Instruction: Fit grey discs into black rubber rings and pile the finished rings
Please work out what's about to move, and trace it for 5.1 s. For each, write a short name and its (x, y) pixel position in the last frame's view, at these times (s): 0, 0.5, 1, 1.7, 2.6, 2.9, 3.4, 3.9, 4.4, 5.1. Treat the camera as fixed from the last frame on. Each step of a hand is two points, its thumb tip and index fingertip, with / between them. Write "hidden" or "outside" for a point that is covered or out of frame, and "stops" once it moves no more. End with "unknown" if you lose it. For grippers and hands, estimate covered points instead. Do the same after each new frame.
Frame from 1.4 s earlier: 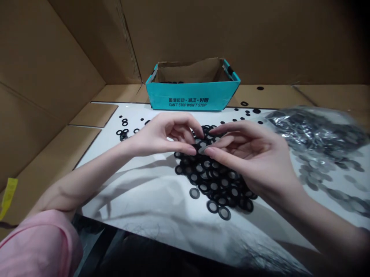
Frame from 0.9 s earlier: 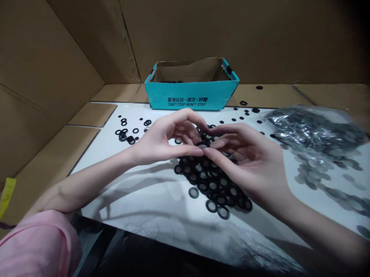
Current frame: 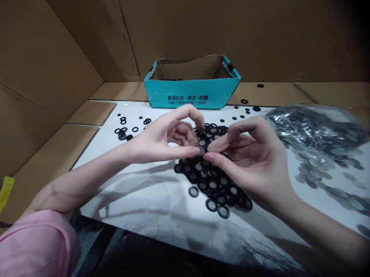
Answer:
black rubber ring: (200, 151) (199, 155) (206, 146) (203, 147) (203, 144) (200, 149) (201, 145) (202, 143) (209, 145) (213, 141)
grey mesh disc: (200, 151) (199, 155) (206, 147) (203, 148) (203, 145) (200, 149) (201, 146) (202, 144) (209, 146) (213, 142)
left hand: (203, 156)/(199, 131) (204, 165)/(200, 139) (211, 150)/(207, 126) (208, 154)/(205, 129) (208, 146)/(207, 126) (201, 153)/(206, 136) (204, 147)/(209, 134) (202, 148)/(211, 131) (214, 156)/(212, 128) (215, 151)/(217, 129)
right hand: (203, 151)/(231, 141) (202, 154)/(230, 146) (203, 147)/(235, 139) (195, 152)/(230, 141) (197, 151)/(227, 137) (197, 153)/(234, 140) (203, 144)/(230, 136) (206, 142)/(236, 136) (206, 145)/(233, 134) (210, 142)/(236, 131)

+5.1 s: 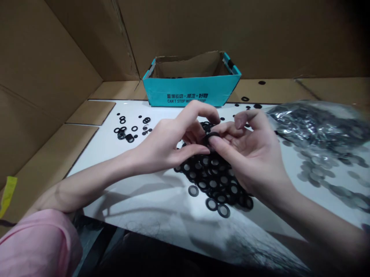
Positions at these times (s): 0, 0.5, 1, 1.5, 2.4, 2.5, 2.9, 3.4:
black rubber ring: (212, 139) (204, 147) (208, 145) stops
grey mesh disc: (212, 140) (204, 148) (208, 146) stops
left hand: (213, 150)/(215, 127) (203, 151)/(215, 138) (205, 152)/(217, 133) (207, 153)/(218, 129) (201, 151)/(222, 137) (203, 151)/(226, 138) (201, 152)/(221, 138) (205, 155)/(219, 133)
right hand: (208, 141)/(236, 129) (202, 149)/(225, 139) (205, 146)/(237, 134) (202, 145)/(232, 135) (207, 146)/(236, 139) (207, 149)/(233, 139) (202, 151)/(234, 139) (197, 150)/(234, 136)

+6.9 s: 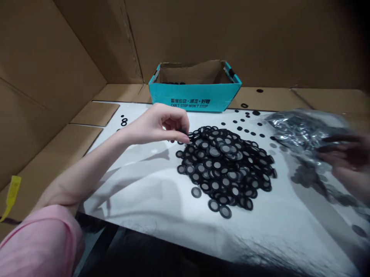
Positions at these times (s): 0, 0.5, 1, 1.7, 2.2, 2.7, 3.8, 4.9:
black rubber ring: (186, 136) (187, 139) (197, 131) (207, 143) (210, 145) (211, 145) (211, 146) (212, 148)
grey mesh disc: hidden hidden (265, 152) (208, 143) (210, 145) (211, 145) (211, 147) (212, 149)
left hand: (190, 141)/(183, 137) (189, 144)/(183, 141) (196, 134)/(200, 135) (212, 149)/(219, 117) (212, 147)/(220, 122) (213, 145)/(210, 128) (213, 150)/(215, 136) (215, 151)/(216, 136)

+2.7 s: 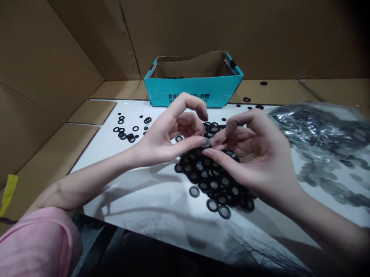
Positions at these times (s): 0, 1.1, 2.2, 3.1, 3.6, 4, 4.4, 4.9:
grey mesh disc: (206, 143) (206, 144) (207, 147) (201, 149) (203, 144) (202, 146) (208, 147) (211, 146)
left hand: (207, 143)/(203, 124) (208, 148)/(210, 133) (210, 149)/(211, 133) (200, 155)/(211, 138) (202, 148)/(210, 125) (205, 150)/(210, 131) (211, 156)/(225, 127) (213, 153)/(217, 134)
right hand: (204, 149)/(229, 137) (202, 148)/(234, 132) (206, 148)/(243, 140) (203, 151)/(238, 140) (205, 147)/(244, 136) (206, 148)/(241, 140) (207, 145)/(221, 136) (204, 146)/(230, 134)

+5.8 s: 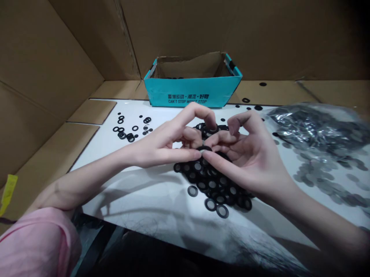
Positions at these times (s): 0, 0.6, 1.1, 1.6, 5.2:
left hand: (203, 156)/(214, 132) (210, 153)/(217, 130) (204, 157)/(214, 129) (203, 156)/(214, 131) (157, 123)/(162, 115)
right hand: (195, 155)/(231, 135) (201, 150)/(229, 132) (195, 156)/(224, 134) (194, 158)/(220, 138) (276, 150)/(274, 145)

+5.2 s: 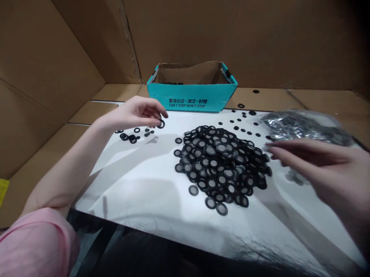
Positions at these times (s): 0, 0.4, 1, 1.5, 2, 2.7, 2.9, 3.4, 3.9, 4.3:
black rubber ring: (161, 124) (191, 145) (199, 145) (202, 147) (200, 151) (204, 146) (202, 147) (198, 150) (197, 151) (200, 148)
grey mesh disc: (265, 148) (198, 150) (201, 145) (202, 147) (200, 151) (204, 147) (202, 147) (198, 151) (197, 151) (200, 149)
left hand: (161, 125)/(165, 118) (195, 153)/(199, 133) (208, 151)/(209, 125) (207, 148)/(203, 122) (203, 154)/(202, 133) (207, 149)/(206, 125) (205, 152)/(204, 129) (203, 155)/(209, 137) (198, 156)/(206, 139) (201, 152)/(206, 134)
right hand: (269, 151)/(267, 146) (199, 148)/(208, 140) (200, 148)/(210, 135) (201, 154)/(224, 135) (202, 152)/(230, 136) (200, 149)/(224, 134) (197, 152)/(230, 135) (193, 157)/(221, 139) (197, 154)/(229, 143) (201, 152)/(229, 139)

